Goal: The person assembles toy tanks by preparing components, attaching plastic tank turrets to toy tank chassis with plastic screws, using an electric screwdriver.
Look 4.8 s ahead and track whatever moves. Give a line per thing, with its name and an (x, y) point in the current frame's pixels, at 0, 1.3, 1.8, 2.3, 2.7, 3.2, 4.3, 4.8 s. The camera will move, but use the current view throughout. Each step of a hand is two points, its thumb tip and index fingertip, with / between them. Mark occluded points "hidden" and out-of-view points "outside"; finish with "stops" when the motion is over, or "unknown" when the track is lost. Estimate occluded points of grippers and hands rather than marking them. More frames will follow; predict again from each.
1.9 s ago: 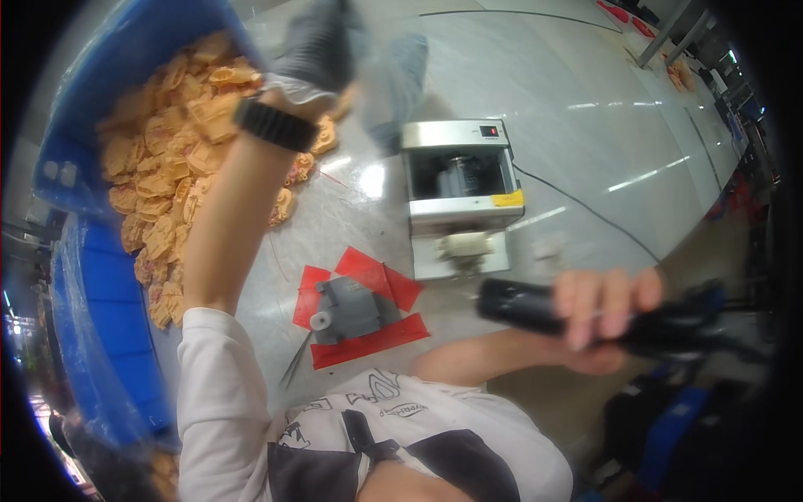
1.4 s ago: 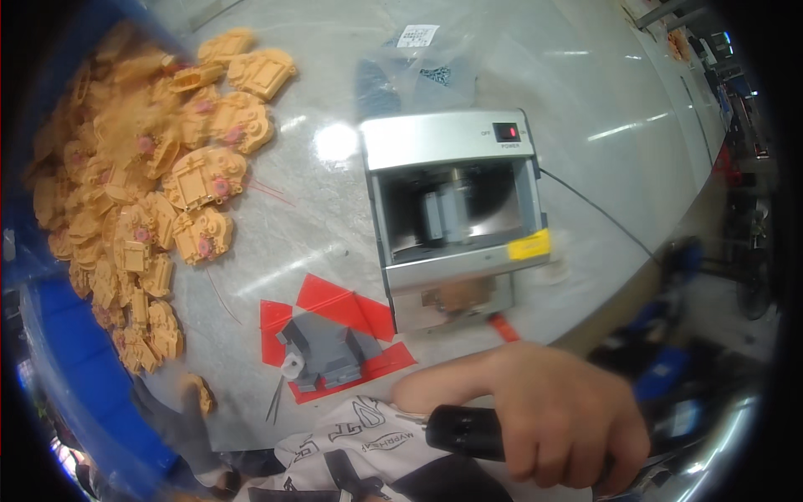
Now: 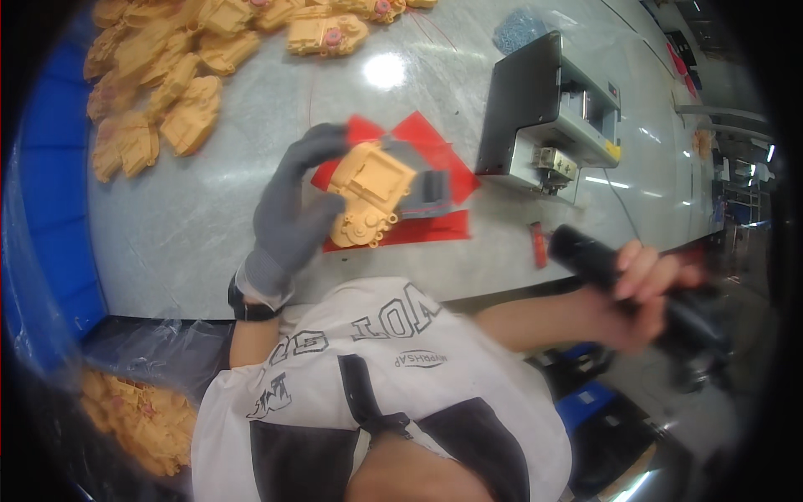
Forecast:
black electric screwdriver: (634, 289) (653, 248) (644, 198) (643, 198) (641, 199) (643, 194) (526, 252) (521, 231)
orange toy tank turret: (369, 191) (417, 186) (424, 205) (422, 186) (417, 183) stops
left hand: (352, 217)/(359, 176) (392, 219)/(441, 188) (398, 214)/(421, 149) (416, 226)/(452, 168) (418, 218)/(438, 149) (418, 216)/(429, 144) (394, 167)/(402, 137) (398, 169)/(403, 139)
right hand: (651, 313)/(696, 275) (663, 210)/(683, 203) (635, 166)/(656, 165) (635, 165)/(658, 159) (636, 163)/(657, 159) (635, 160)/(653, 155) (504, 246)/(566, 206) (501, 232)/(559, 181)

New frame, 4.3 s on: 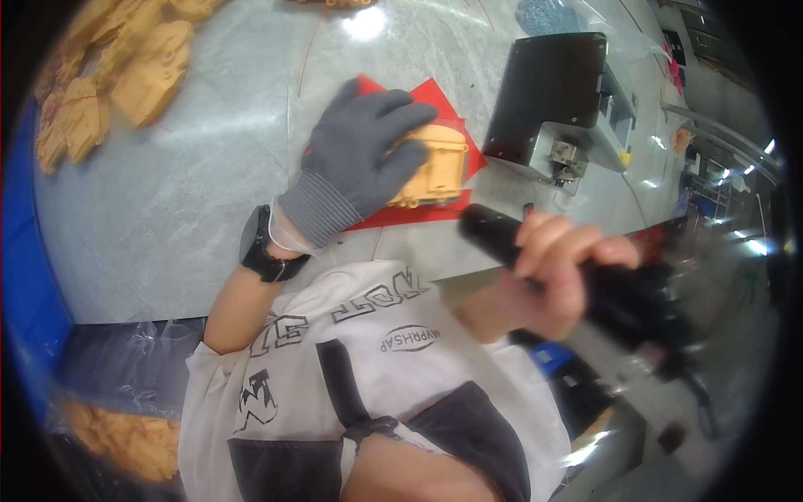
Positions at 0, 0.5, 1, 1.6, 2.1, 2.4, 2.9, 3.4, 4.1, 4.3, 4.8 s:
black electric screwdriver: (580, 282) (577, 260) (573, 283) (573, 286) (576, 274) (583, 279) (583, 280) (580, 283) (583, 280) (583, 282) (590, 285)
left hand: (412, 145)/(424, 111) (417, 148)/(424, 113) (416, 147)/(424, 113) (418, 149)/(424, 113) (420, 150)/(425, 113) (419, 150)/(426, 112) (419, 150)/(425, 112) (418, 150)/(425, 112) (419, 150)/(424, 112) (428, 169)/(431, 118) (438, 207)/(430, 193)
right hand: (560, 273)/(621, 246) (557, 256)/(620, 219) (561, 278)/(622, 250) (573, 292)/(632, 260) (576, 277)/(630, 245) (582, 280)/(636, 249) (581, 278)/(635, 248) (575, 284)/(633, 255) (572, 278)/(632, 248) (575, 288)/(634, 253) (606, 319)/(659, 276)

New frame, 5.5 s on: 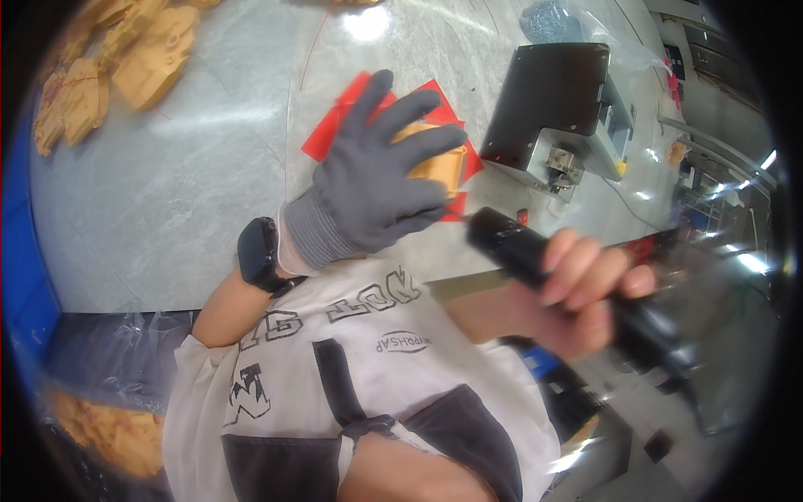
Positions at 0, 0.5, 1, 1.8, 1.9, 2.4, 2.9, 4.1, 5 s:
black electric screwdriver: (582, 289) (578, 289) (577, 270) (573, 273) (575, 264) (585, 266) (641, 239) (596, 226) (608, 278)
orange toy tank turret: (427, 161) (424, 164) (425, 163) (423, 164) (424, 160) (405, 196) (414, 183) (414, 183) (426, 161)
blue plastic bin with clear liner: (23, 264) (23, 264) (23, 264) (23, 264) (23, 264) (23, 264) hidden hidden (30, 202)
left hand: (433, 214)/(433, 195) (414, 208)/(448, 140) (407, 204)/(444, 134) (409, 202)/(441, 136) (412, 198)/(444, 131) (389, 215)/(394, 112) unknown
right hand: (597, 321)/(652, 280) (571, 296)/(634, 264) (553, 266)/(615, 231) (542, 258)/(606, 239) (538, 243)/(601, 226) (545, 257)/(585, 227) (614, 223)/(643, 195) (582, 219)/(605, 185) (603, 278)/(637, 244)

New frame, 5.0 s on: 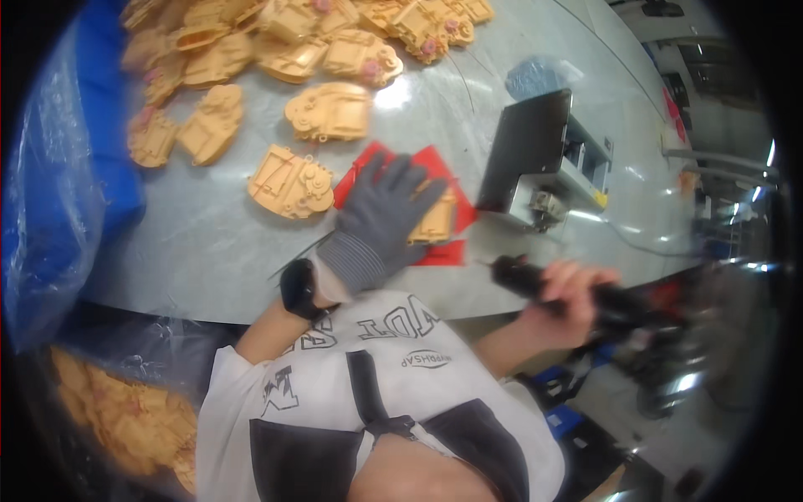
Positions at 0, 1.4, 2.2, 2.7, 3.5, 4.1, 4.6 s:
black electric screwdriver: (583, 299) (495, 287) (560, 299) (549, 300) (506, 292) (465, 279) (630, 292)
left hand: (420, 242)/(443, 179) (398, 211)/(410, 178) (411, 243)/(422, 196) (422, 271)/(425, 254) (390, 256)/(415, 200) (398, 246)/(416, 195) (398, 248)/(420, 196)
right hand: (578, 299)/(608, 265) (445, 279)/(505, 246) (594, 314)/(624, 278) (584, 322)/(620, 275) (488, 290)/(544, 253) (414, 265)/(471, 242) (672, 354)/(672, 270)

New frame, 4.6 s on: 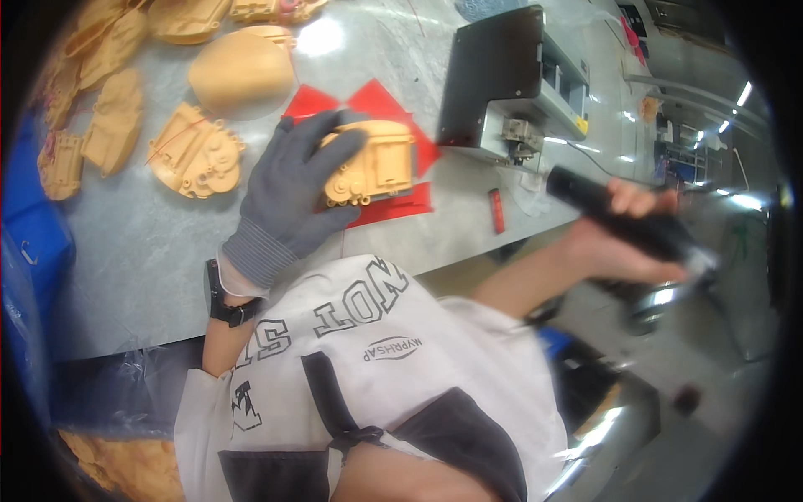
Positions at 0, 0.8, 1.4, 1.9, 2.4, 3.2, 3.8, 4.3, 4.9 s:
black electric screwdriver: (627, 221) (543, 145) (485, 109) (507, 107) (586, 182) (536, 211) (531, 205) (585, 232) (613, 174)
orange toy tank turret: (196, 152) (196, 152) (196, 152) (196, 152) (196, 152) (171, 168) (377, 175) (398, 157) (417, 159)
left hand: (346, 202)/(360, 135) (342, 201)/(338, 115) (344, 202)/(334, 117) (355, 177)/(329, 119) unknown
right hand: (681, 291)/(672, 197) (630, 276)/(565, 46) (625, 254)/(491, 25) (632, 197)/(544, 48) (666, 245)/(636, 132) (545, 225)/(552, 180) (507, 184)/(548, 169) (620, 285)/(624, 203) (651, 192)/(631, 140)

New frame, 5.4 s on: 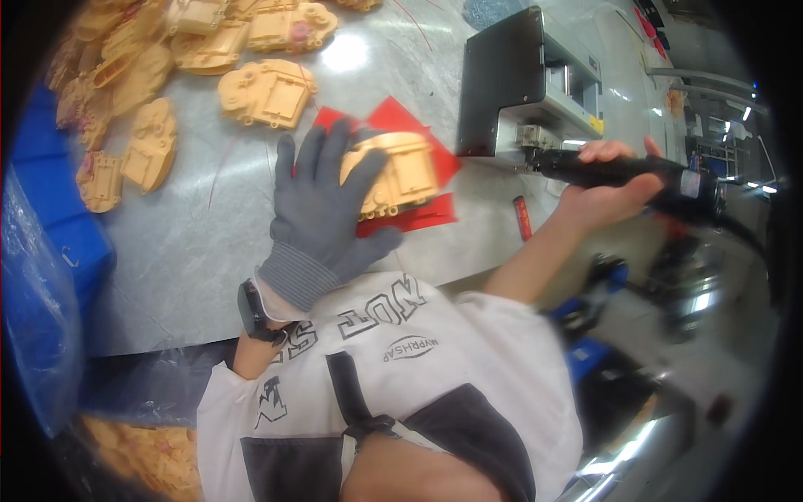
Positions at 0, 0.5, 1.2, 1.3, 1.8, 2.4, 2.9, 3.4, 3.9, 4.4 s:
black electric screwdriver: (627, 178) (628, 199) (538, 239) (534, 231) (543, 259) (589, 249) (471, 289) (465, 267) (642, 217) (583, 219)
orange toy tank turret: (390, 174) (390, 176) (383, 178) (378, 176) (380, 175) (390, 177) (374, 180) (379, 176) stops
left hand: (371, 215)/(381, 161) (382, 197)/(385, 133) (374, 188)/(362, 132) (365, 179)/(353, 126) (364, 173)/(353, 133) (347, 166)/(349, 144) (346, 163)/(350, 142) (352, 163)/(356, 139) (349, 171)/(352, 147) (340, 167)/(347, 143)
right hand: (660, 192)/(647, 139) (663, 242)/(649, 164) (545, 330)/(546, 156) (538, 326)/(538, 154) (576, 342)/(579, 197) (629, 314)/(614, 196) (477, 389)/(469, 219) (448, 375)/(439, 211) (679, 260)/(667, 176) (632, 333)/(611, 130)

